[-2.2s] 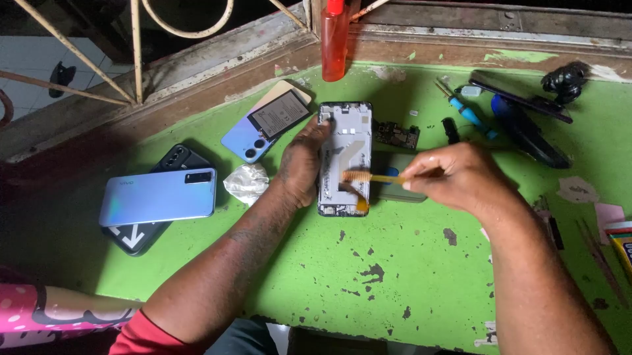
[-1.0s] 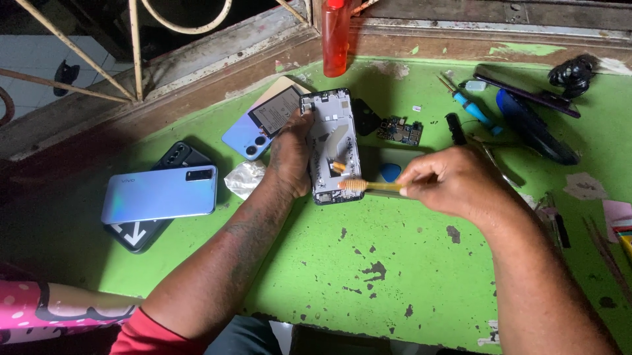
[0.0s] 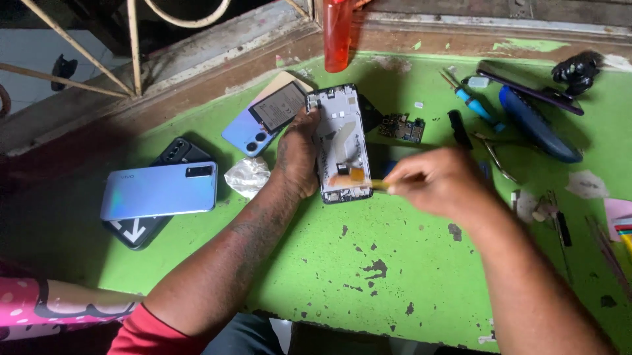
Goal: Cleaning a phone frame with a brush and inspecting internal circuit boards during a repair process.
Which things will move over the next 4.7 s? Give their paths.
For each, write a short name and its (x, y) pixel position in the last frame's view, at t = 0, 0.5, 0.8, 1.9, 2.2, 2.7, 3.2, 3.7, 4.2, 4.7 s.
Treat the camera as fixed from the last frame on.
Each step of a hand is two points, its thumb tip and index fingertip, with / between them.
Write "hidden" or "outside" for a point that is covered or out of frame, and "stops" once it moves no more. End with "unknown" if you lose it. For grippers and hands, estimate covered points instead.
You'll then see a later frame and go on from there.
disassembled phone frame with orange flex cable: (341, 144) (341, 143) (345, 148) (359, 178) (360, 178) (361, 183) (362, 179) (360, 180) (364, 178) (366, 171)
orange toothbrush: (380, 184) (377, 184) (398, 192) (388, 173) (394, 158) (395, 148) (405, 139) (414, 133) (417, 131) (420, 124)
left hand: (318, 109)/(332, 104) (322, 112)/(333, 105) (322, 113)/(335, 111) (337, 100)/(362, 120) (324, 102)/(347, 123) (332, 108)/(362, 127) (330, 105)/(386, 130) (362, 144)/(382, 149) (361, 172)/(370, 143) (361, 165)/(369, 139)
right hand: (401, 193)/(389, 193) (398, 190)/(386, 193) (421, 200)/(413, 195) (408, 185)/(397, 184) (412, 169)/(400, 164) (414, 159)/(406, 150) (420, 151)/(415, 138) (427, 144)/(423, 131) (426, 141)/(423, 129) (429, 135)/(430, 122)

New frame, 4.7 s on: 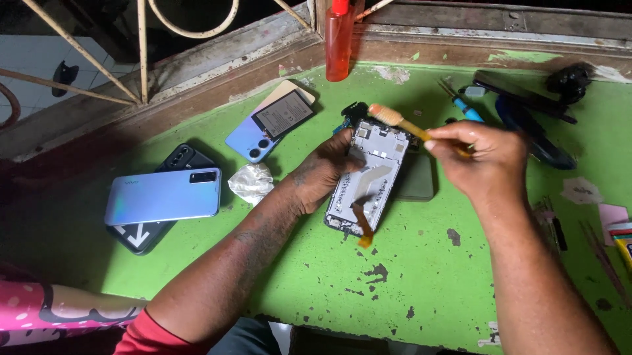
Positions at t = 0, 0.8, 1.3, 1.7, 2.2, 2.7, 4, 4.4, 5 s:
disassembled phone frame with orange flex cable: (367, 178) (352, 159) (334, 144) (330, 140) (344, 143) (358, 127) (323, 111) stops
orange toothbrush: (420, 133) (388, 164) (390, 171) (400, 144) (394, 159) (422, 139) (406, 151) (399, 158) (412, 153)
left hand: (362, 173)/(370, 147) (332, 126)/(341, 116) (307, 112)/(318, 104) (299, 113)/(311, 109) (314, 120)/(319, 116) (355, 138)/(369, 136) (340, 130)/(342, 123) (337, 131)/(339, 125) (338, 132)/(336, 122)
right hand: (428, 144)/(429, 131) (403, 173)/(395, 165) (406, 182)/(399, 175) (411, 158)/(409, 142) (379, 174)/(379, 146) (403, 155)/(402, 127) (422, 168)/(410, 150) (415, 174)/(404, 160) (431, 173)/(416, 155)

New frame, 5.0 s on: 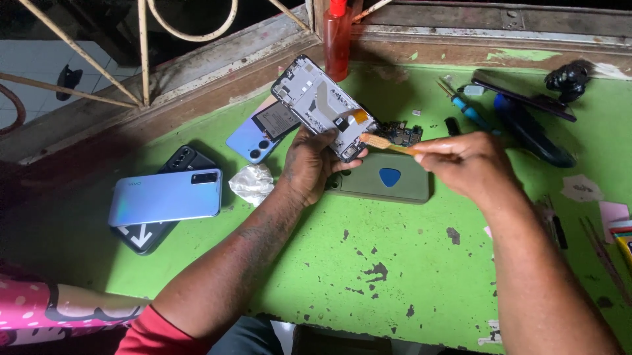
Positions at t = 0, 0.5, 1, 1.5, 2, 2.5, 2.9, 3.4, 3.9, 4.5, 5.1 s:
disassembled phone frame with orange flex cable: (324, 108) (326, 108) (330, 111) (340, 115) (362, 136) (376, 152) (380, 157) (375, 157) (376, 159) stops
orange toothbrush: (411, 151) (415, 152) (421, 153) (421, 164) (415, 156) (407, 163) (404, 166) (403, 162) (394, 184) (411, 148) (426, 129)
left hand: (337, 131)/(336, 122) (337, 135)/(334, 118) (337, 138)/(333, 123) (338, 145)/(343, 120) (343, 160)/(363, 133) (354, 167)/(371, 155) (353, 174)/(375, 160) (358, 175)/(378, 139) (349, 135)/(372, 167) (357, 143)/(382, 156) (370, 160)/(380, 158)
right hand: (429, 171)/(415, 154) (430, 164)/(421, 150) (435, 166)/(429, 152) (437, 174)/(428, 161) (427, 165)/(420, 156) (418, 176)/(413, 166) (418, 176)/(411, 163) (419, 174)/(412, 161) (408, 188)/(401, 180) (419, 155)/(416, 145) (431, 142)/(432, 129)

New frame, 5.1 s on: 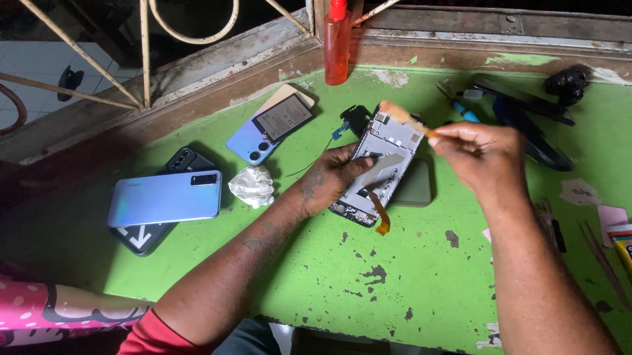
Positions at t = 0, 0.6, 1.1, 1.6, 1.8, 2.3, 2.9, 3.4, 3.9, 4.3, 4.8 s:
disassembled phone frame with orange flex cable: (378, 165) (377, 161) (374, 156) (370, 152) (369, 152) (374, 147) (375, 146) (372, 143) (360, 138) (364, 140) (357, 141)
orange toothbrush: (427, 131) (437, 124) (436, 126) (444, 119) (435, 125) (440, 123) (432, 127) (420, 137) (395, 166) (395, 162) (442, 121)
left hand: (370, 162)/(381, 160) (369, 158)/(376, 164) (365, 153)/(374, 155) (360, 149)/(370, 150) (359, 148)/(370, 149) (365, 153)/(376, 148) (363, 151)/(375, 144) (363, 146)/(374, 138) (330, 122)/(358, 131) (337, 124)/(364, 137) (343, 131)/(351, 137)
right hand: (432, 144)/(432, 132) (442, 133)/(441, 124) (441, 133)/(439, 126) (447, 128)/(447, 122) (438, 133)/(437, 128) (443, 132)/(442, 121) (438, 137)/(438, 126) (429, 146)/(427, 134) (408, 172)/(399, 166) (410, 171)/(402, 165) (446, 136)/(444, 121)

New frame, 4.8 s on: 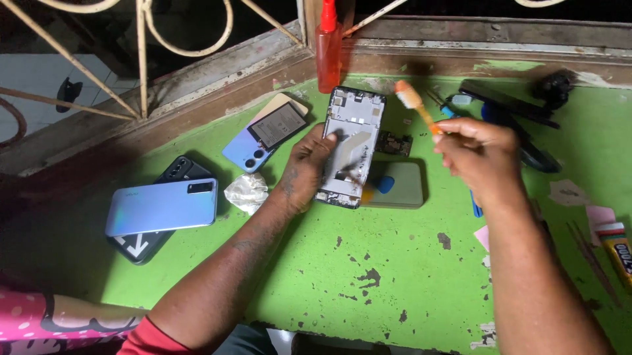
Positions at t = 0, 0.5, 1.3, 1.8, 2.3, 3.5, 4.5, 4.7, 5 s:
disassembled phone frame with orange flex cable: (350, 147) (351, 174) (349, 193) (353, 194) stops
orange toothbrush: (433, 126) (447, 146) (443, 149) (444, 149) (438, 152) (482, 150) (479, 152) (479, 154) (466, 156)
phone main circuit board: (395, 144) (395, 144) (395, 144) (395, 144) (395, 144) (395, 144) (411, 142) (415, 140) (422, 117)
left hand: (336, 137)/(344, 142) (345, 166)/(351, 137) (349, 175)/(348, 156) (346, 177)/(344, 162) (336, 154)/(337, 135) (391, 148)/(388, 134) (384, 149)/(396, 125) (382, 143)/(389, 126) (394, 120)/(399, 96)
right hand: (437, 140)/(434, 126) (448, 155)/(445, 140) (441, 158)/(437, 140) (442, 157)/(440, 142) (431, 158)/(430, 141) (479, 150)/(474, 129) (475, 152)/(476, 136) (475, 153)/(475, 137) (478, 137)/(480, 125)

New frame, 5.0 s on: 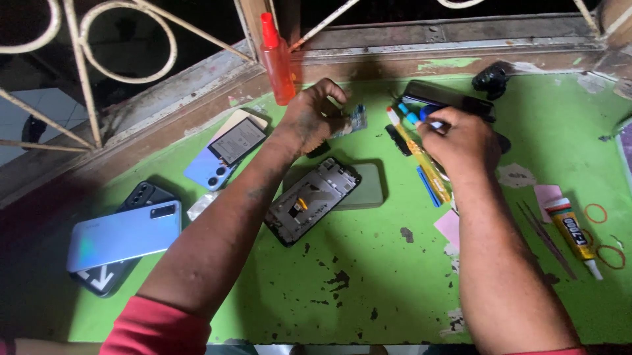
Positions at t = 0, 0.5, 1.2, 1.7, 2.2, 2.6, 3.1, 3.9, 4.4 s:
phone main circuit board: (352, 120) (339, 157) (332, 157) (334, 156) (338, 166) (342, 165) (336, 152) (341, 160) (343, 164)
left hand: (346, 125)/(347, 102) (339, 167)/(329, 143) (302, 137)/(326, 145) (316, 152)/(318, 149) (327, 158)/(328, 147) (334, 171)/(332, 148) (328, 162)/(322, 153) (338, 175)/(334, 165) (337, 178)/(335, 168)
right hand: (424, 133)/(425, 121) (345, 171)/(340, 173) (346, 152)/(331, 147) (354, 179)/(337, 141) (340, 176)/(338, 149) (350, 171)/(337, 134) (347, 169)/(353, 131) (349, 170)/(350, 130) (350, 171)/(345, 133)

